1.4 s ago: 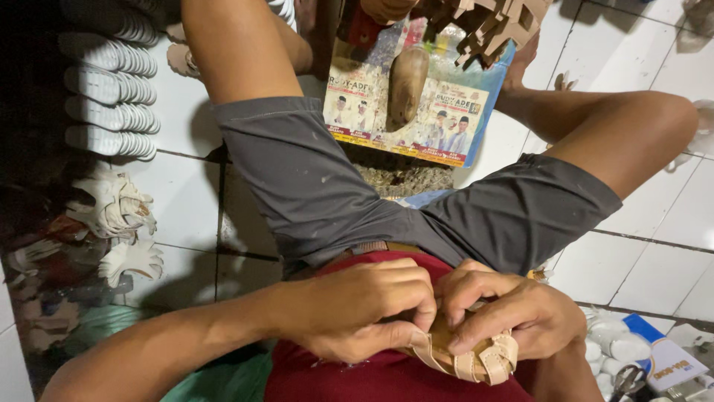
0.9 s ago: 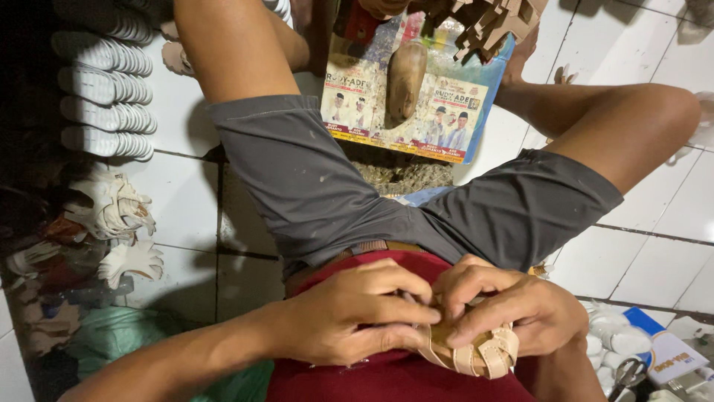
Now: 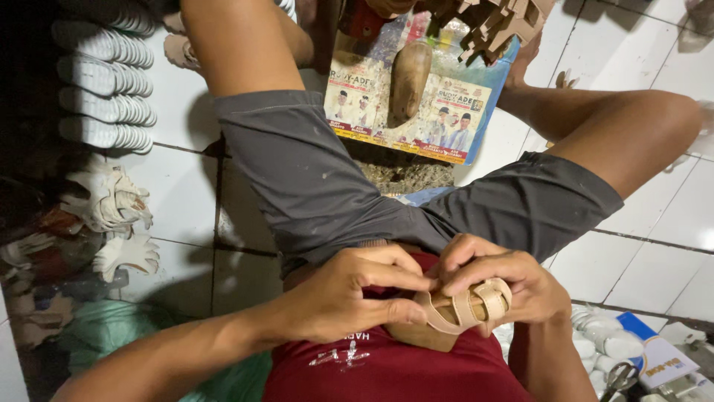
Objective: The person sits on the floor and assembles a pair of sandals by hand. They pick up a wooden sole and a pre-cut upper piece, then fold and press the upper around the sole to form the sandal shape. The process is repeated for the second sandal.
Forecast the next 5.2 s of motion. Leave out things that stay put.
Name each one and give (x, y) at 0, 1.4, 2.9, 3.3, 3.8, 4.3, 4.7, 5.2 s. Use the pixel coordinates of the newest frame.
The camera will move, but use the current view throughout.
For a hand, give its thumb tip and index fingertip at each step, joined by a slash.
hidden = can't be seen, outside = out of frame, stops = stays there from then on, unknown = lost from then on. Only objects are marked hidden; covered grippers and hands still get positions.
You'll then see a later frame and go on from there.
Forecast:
beige sandal on wooden last: (452, 313) (439, 300) (468, 182) (476, 164) (503, 98) (517, 118) (503, 116) (455, 98)
left hand: (418, 322)/(430, 292) (420, 274)/(427, 276) (455, 188)/(470, 126) (476, 175)/(483, 105) (535, 175)/(491, 42) (553, 199)/(527, 65) (501, 145)/(485, 62) (464, 125)/(463, 75)
right hand: (487, 338)/(453, 294) (483, 308)/(452, 266) (509, 191)/(480, 145) (498, 177)/(481, 132) (484, 170)/(533, 144) (484, 179)/(531, 158) (483, 190)/(541, 168) (563, 229)/(577, 228)

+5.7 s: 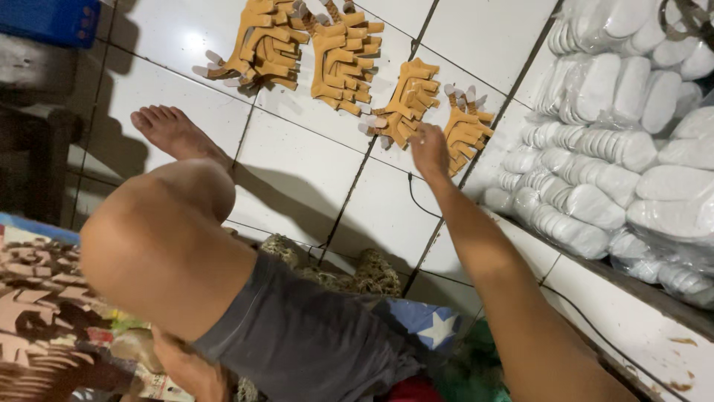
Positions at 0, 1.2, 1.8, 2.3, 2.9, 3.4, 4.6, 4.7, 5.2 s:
beige sandal on wooden last: (139, 344) (176, 317) (176, 317) (176, 317) (176, 317) (176, 317) outside outside outside
yellow-lined beige heel strap: (408, 103) (382, 180) (257, 362) outside outside outside (162, 318) (155, 327) outside
left hand: (189, 314)/(161, 297) (269, 319)/(256, 259) outside outside outside outside outside/(132, 397) outside/(139, 396) outside
right hand: (402, 123)/(413, 110) (437, 164)/(426, 156) outside outside outside outside (144, 390)/(146, 400) outside outside

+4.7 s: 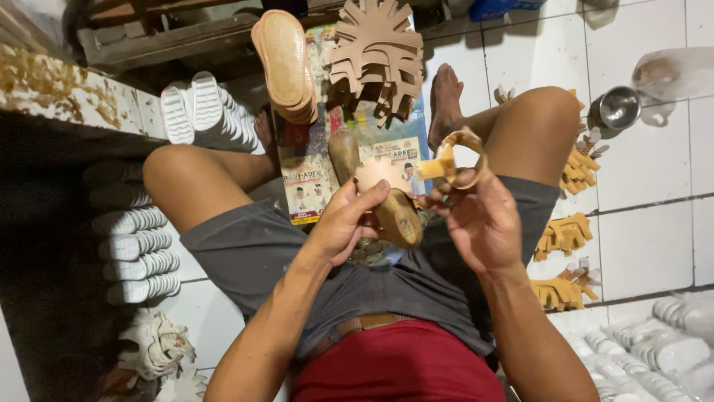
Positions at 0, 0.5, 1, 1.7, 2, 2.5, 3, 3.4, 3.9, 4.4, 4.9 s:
beige sandal on wooden last: (388, 199) (363, 176) (368, 184) (367, 201) (369, 205) (367, 215) (366, 218) (365, 215) (376, 186) (379, 127) (332, 156)
yellow-lined beige heel strap: (455, 163) (400, 197) (397, 197) (397, 209) (396, 207) (392, 226) (392, 232) (391, 223) (406, 197) (390, 164) (320, 184)
left hand: (381, 186)/(389, 179) (353, 174)/(354, 150) (385, 211)/(366, 167) (375, 218)/(357, 182) (375, 212)/(353, 182) (380, 240)/(364, 190) (378, 247)/(366, 202) (371, 235)/(354, 198) (387, 221)/(359, 189) (375, 180)/(361, 170) (311, 190)/(301, 175)
right hand: (492, 181)/(466, 185) (414, 224)/(425, 203) (401, 228)/(416, 191) (396, 239)/(409, 201) (400, 233)/(410, 196) (405, 249)/(414, 219) (400, 254)/(410, 225) (394, 254)/(405, 214) (415, 211)/(421, 188) (420, 166)/(413, 158) (368, 193)/(368, 173)

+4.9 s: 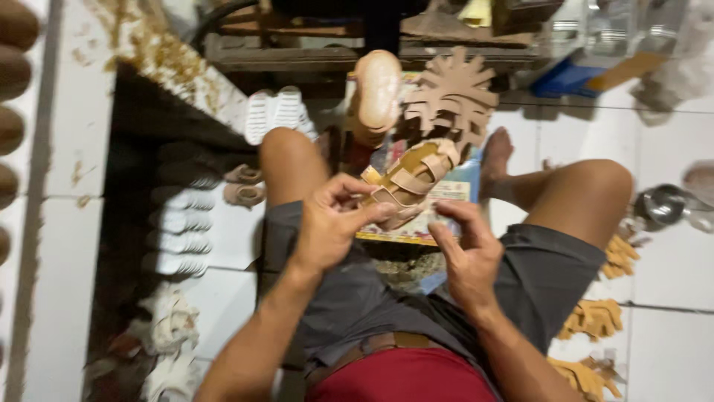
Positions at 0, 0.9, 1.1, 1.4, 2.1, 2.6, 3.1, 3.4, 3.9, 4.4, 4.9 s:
beige sandal on wooden last: (411, 181) (332, 198) (332, 198) (338, 202) (328, 202) (337, 216) (343, 228) (344, 227) (372, 217) (377, 195) (379, 201)
yellow-lined beige heel strap: (393, 203) (325, 200) (326, 200) (330, 205) (325, 198) (336, 212) (339, 231) (336, 230) (349, 234) (379, 193) (380, 212)
left hand: (384, 206)/(377, 192) (329, 199)/(328, 191) (329, 198)/(326, 190) (329, 201)/(324, 195) (330, 215)/(326, 201) (329, 236)/(324, 202) (330, 248)/(315, 239) (328, 248)/(312, 240) (338, 247)/(325, 237) (337, 221)/(383, 206) (344, 229)/(389, 217)
right hand: (432, 222)/(435, 205) (337, 192)/(341, 183) (333, 187)/(343, 182) (341, 174)/(344, 178) (331, 204)/(335, 185) (334, 236)/(341, 177) (339, 221)/(331, 194) (335, 211)/(335, 200) (397, 218)/(367, 183) (357, 157)/(357, 172) (361, 163)/(361, 171)

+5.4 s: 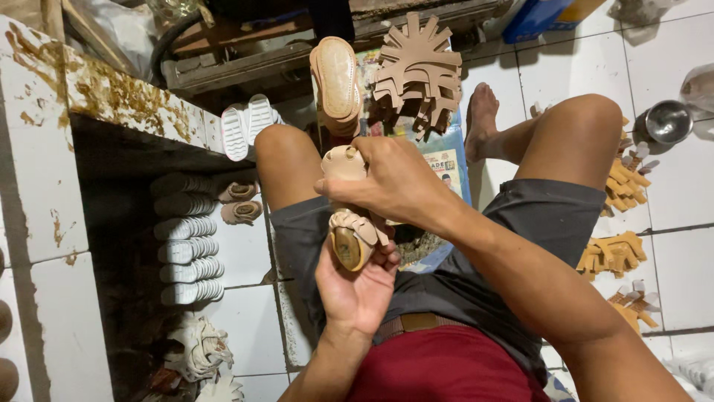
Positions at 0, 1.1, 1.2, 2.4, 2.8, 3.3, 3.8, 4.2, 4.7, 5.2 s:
beige sandal on wooden last: (351, 210) (315, 215) (315, 216) (322, 222) (351, 150) (378, 138) (384, 147) (391, 170) (397, 208) (407, 260)
yellow-lined beige heel strap: (353, 238) (313, 222) (314, 223) (322, 230) (341, 176) (372, 176) (382, 179) (391, 200) (396, 232) (412, 286)
left hand: (331, 232)/(360, 222) (315, 236)/(298, 231) (316, 236)/(298, 233) (321, 241)/(307, 218) (360, 192)/(309, 181) (369, 176)/(354, 127) (367, 151)/(377, 119) (360, 158)/(385, 150) (376, 189)/(395, 179) (398, 235)/(410, 234)
right hand: (325, 187)/(356, 171) (305, 199)/(305, 189) (305, 200)/(304, 189) (316, 214)/(302, 193) (378, 163)/(361, 144) (395, 165)/(380, 133) (406, 155)/(402, 121) (410, 162)/(393, 141) (405, 178)/(393, 161) (419, 240)/(405, 227)

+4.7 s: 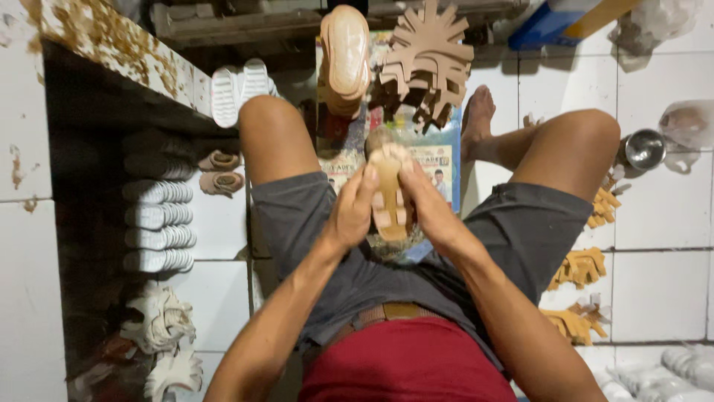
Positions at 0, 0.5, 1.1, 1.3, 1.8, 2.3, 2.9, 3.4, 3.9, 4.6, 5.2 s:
beige sandal on wooden last: (390, 195) (394, 248) (395, 228) (375, 186) (373, 168) (425, 200) (399, 205) (394, 200) (265, 197) (195, 210) (197, 202)
yellow-lined beige heel strap: (386, 219) (396, 274) (381, 189) (375, 153) (369, 143) (428, 198) (396, 221) (394, 223) (277, 226) (199, 213) (198, 203)
left hand: (373, 172)/(392, 166) (389, 222)/(400, 223) (375, 217)/(384, 191) (314, 153)/(369, 133) (333, 148)/(354, 119) (433, 233)/(402, 176) (374, 179)/(412, 177) (366, 185)/(396, 165) (241, 207)/(273, 170) (188, 192)/(177, 209) (186, 180)/(170, 214)
right hand: (404, 165)/(392, 147) (410, 229)/(396, 215) (416, 239)/(409, 218) (410, 246)/(406, 223) (417, 208)/(394, 218) (437, 166)/(407, 171) (414, 180)/(409, 148) (410, 201)/(411, 150) (417, 161)/(401, 156) (438, 142)/(425, 137) (415, 167)/(412, 157)

